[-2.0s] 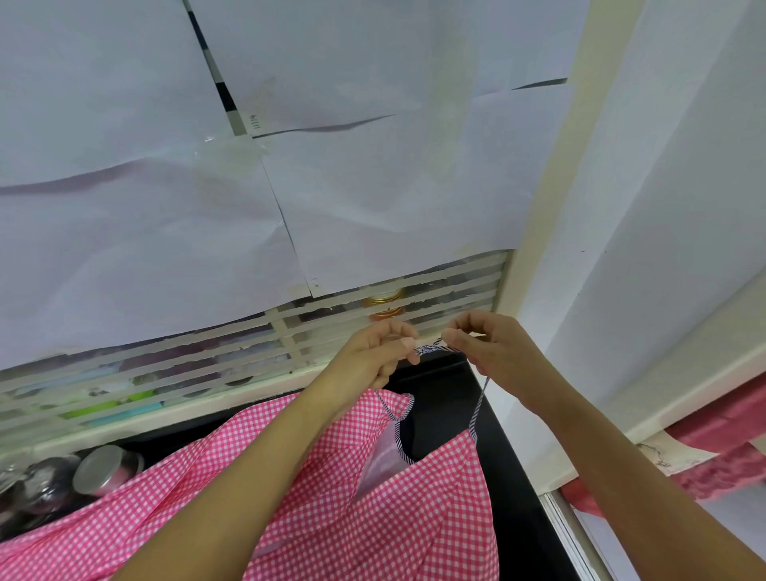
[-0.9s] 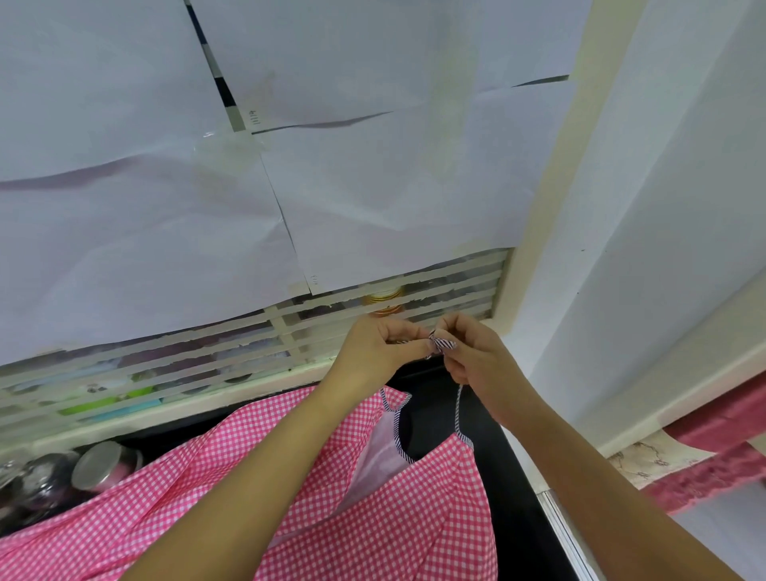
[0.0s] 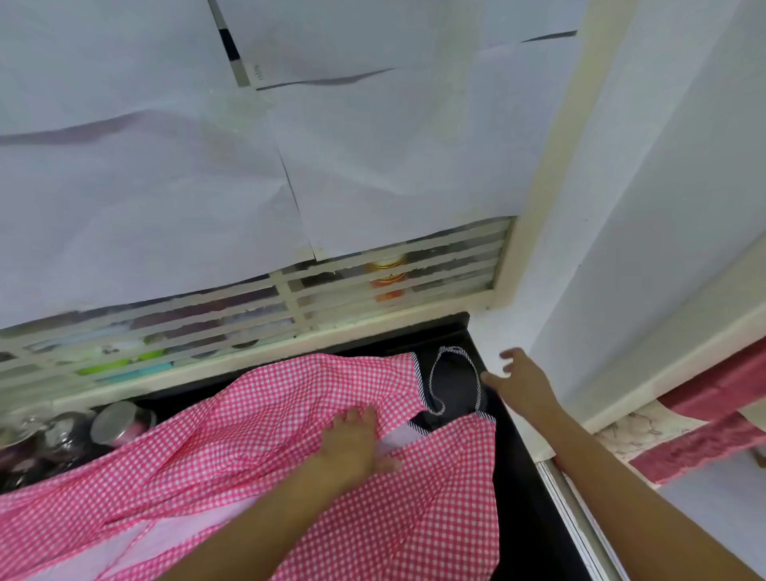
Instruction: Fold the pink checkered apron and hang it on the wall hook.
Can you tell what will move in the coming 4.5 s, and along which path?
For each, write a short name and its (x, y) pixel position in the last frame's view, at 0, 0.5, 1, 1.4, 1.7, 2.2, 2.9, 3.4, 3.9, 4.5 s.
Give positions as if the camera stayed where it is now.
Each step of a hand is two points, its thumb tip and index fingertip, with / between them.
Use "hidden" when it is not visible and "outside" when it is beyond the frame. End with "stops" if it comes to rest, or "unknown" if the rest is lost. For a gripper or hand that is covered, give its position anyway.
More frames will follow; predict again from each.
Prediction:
pink checkered apron: (245, 479) (217, 526) outside outside outside outside outside outside (219, 569) outside
left hand: (407, 461)/(370, 404) (371, 482)/(343, 424) outside/(318, 580) outside outside/(304, 575) outside outside outside outside outside
right hand: (479, 372)/(502, 362) outside/(440, 569) (491, 577)/outside outside outside outside outside (407, 537)/(417, 539) (394, 476)/(396, 462) (234, 520)/(219, 530)

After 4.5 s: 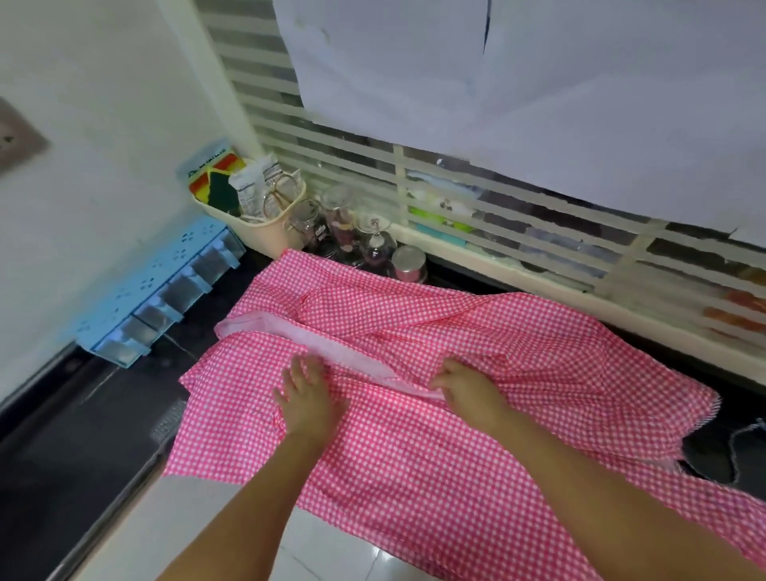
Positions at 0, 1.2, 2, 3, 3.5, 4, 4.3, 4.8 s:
pink checkered apron: (413, 413) (420, 385) (436, 414) (412, 395) (375, 382) (392, 383) (406, 379) (414, 377)
left hand: (346, 392)/(307, 351) (366, 270)/(374, 271) (346, 322)/(348, 329) (243, 352)/(188, 357) (276, 394)/(285, 372) (260, 352)/(258, 344) (259, 306)/(277, 315) (241, 313)/(235, 313)
right hand: (449, 390)/(432, 387) (460, 340)/(458, 308) (559, 430)/(548, 398) (454, 342)/(455, 311) (249, 362)/(268, 351) (313, 363)/(310, 343) (318, 355)/(318, 336) (319, 346)/(326, 328)

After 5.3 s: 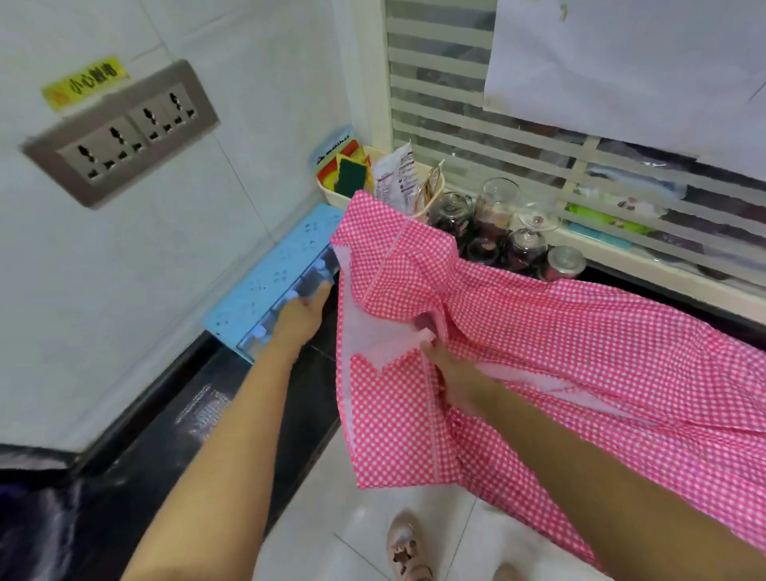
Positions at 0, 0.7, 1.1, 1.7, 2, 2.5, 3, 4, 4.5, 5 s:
pink checkered apron: (557, 377) (559, 391) (535, 393) (580, 416) (583, 417) (590, 429) (583, 427) (629, 478) (585, 404) (602, 403)
left hand: (332, 293)/(318, 311) (386, 371)/(377, 391) (330, 334)/(325, 304) (480, 368)/(475, 316) (465, 392)/(431, 362) (503, 511)/(511, 541) (523, 505)/(544, 525) (485, 460)/(452, 417) (546, 298)/(498, 315) (538, 371)/(507, 325)
right hand: (416, 335)/(420, 338) (444, 386)/(432, 366) (511, 470)/(505, 406) (695, 515)/(682, 492) (734, 524)/(723, 490) outside outside outside outside (574, 437)/(564, 403)

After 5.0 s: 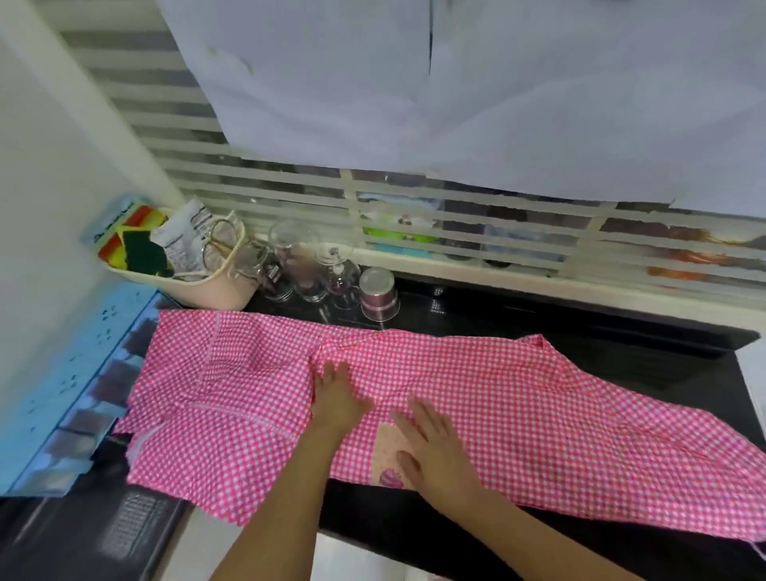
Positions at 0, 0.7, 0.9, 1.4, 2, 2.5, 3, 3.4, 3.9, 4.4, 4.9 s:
pink checkered apron: (443, 407) (434, 398) (428, 403) (394, 398) (398, 398) (390, 406) (509, 420) (527, 420) (541, 430) (554, 431) (548, 428)
left hand: (373, 398)/(339, 358) (230, 384)/(207, 335) (230, 401)/(171, 392) (122, 421)/(114, 421) (192, 409)/(206, 406) (157, 345)/(158, 333) (508, 359)/(513, 316) (663, 484)/(681, 452) (751, 510)/(709, 423) (597, 416)/(564, 366) (445, 437)/(389, 415)
right hand: (406, 460)/(399, 424) (464, 438)/(463, 394) (419, 424)/(438, 394) (353, 475)/(386, 406) (349, 460)/(385, 406) (308, 459)/(337, 411) (635, 484)/(665, 456) (735, 490)/(714, 481) (692, 481)/(718, 471) (696, 473)/(727, 475) (728, 481)/outside

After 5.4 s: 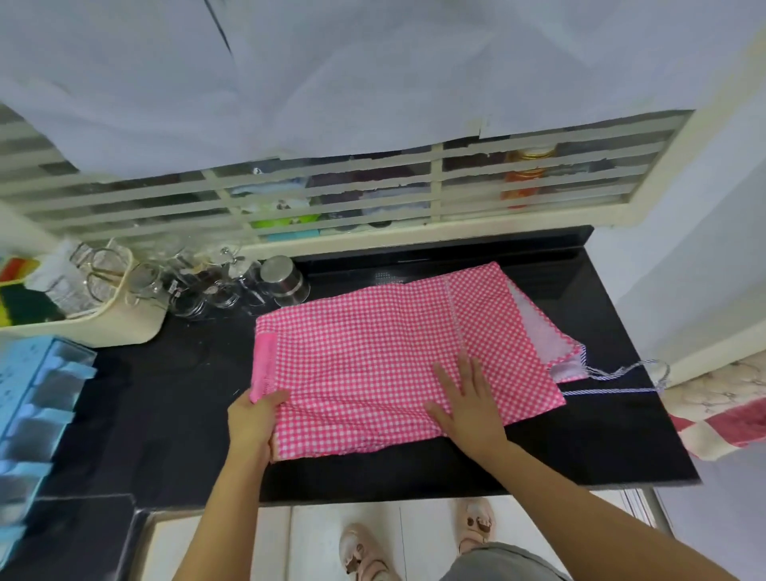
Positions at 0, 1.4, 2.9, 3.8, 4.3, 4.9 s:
pink checkered apron: (401, 365) (400, 356) (370, 379) (395, 389) (393, 390) (394, 370)
left hand: (289, 398)/(283, 392) (319, 297)/(291, 329) (318, 367)/(286, 347) (368, 471)/(383, 407) (361, 426)/(377, 414) (332, 361)/(346, 376)
right hand: (429, 401)/(443, 356) (470, 363)/(441, 336) (399, 330)/(395, 319) (450, 463)/(410, 408) (474, 480)/(432, 404) (450, 354)/(452, 358)

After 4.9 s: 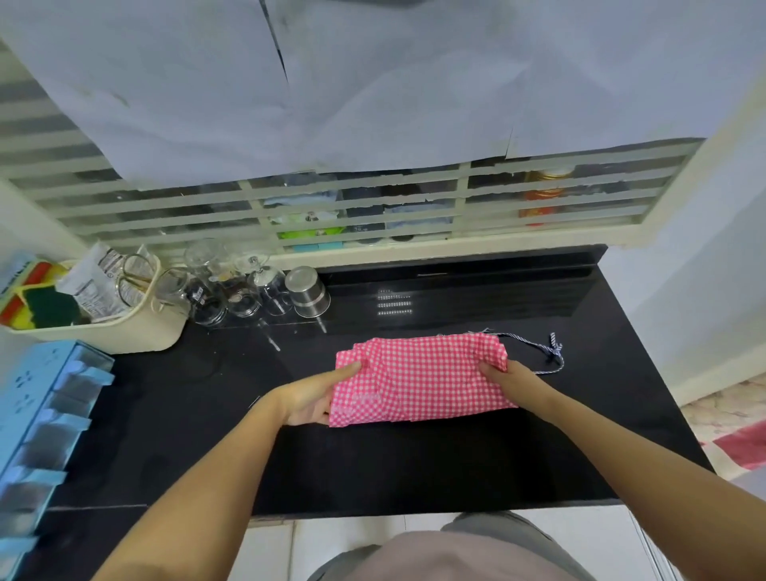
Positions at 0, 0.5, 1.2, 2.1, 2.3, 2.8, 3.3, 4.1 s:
pink checkered apron: (421, 379) (427, 378) (426, 373) (463, 390) (467, 376) (467, 370) (467, 392) (465, 372)
left hand: (366, 366)/(372, 385) (445, 383)/(432, 341) (416, 380)/(418, 347) (434, 463)/(461, 426) (449, 448)/(452, 417) (462, 389)/(453, 401) (463, 411)/(453, 404) (426, 415)/(448, 387)
right hand: (476, 363)/(476, 369) (467, 359)/(471, 366) (436, 408)/(413, 373) (498, 449)/(475, 415) (505, 416)/(486, 408) (498, 386)/(507, 401) (491, 452)/(478, 399) (496, 383)/(484, 378)

